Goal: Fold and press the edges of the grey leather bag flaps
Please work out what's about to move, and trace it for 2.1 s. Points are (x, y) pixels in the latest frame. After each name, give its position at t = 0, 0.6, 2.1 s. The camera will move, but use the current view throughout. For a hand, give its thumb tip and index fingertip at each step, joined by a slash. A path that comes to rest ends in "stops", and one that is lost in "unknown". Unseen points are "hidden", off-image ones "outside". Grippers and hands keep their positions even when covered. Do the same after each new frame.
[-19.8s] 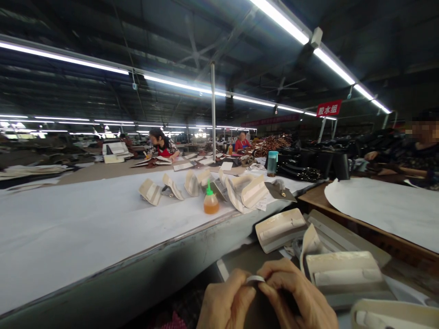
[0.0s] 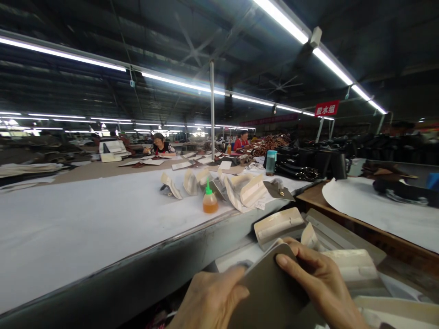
grey leather bag flap: (269, 292) (270, 295) (274, 306)
left hand: (240, 285)/(247, 289) (245, 273)/(248, 291) (251, 290)/(244, 306)
right hand: (278, 255)/(288, 275) (267, 263)/(283, 288) (279, 274)/(289, 293)

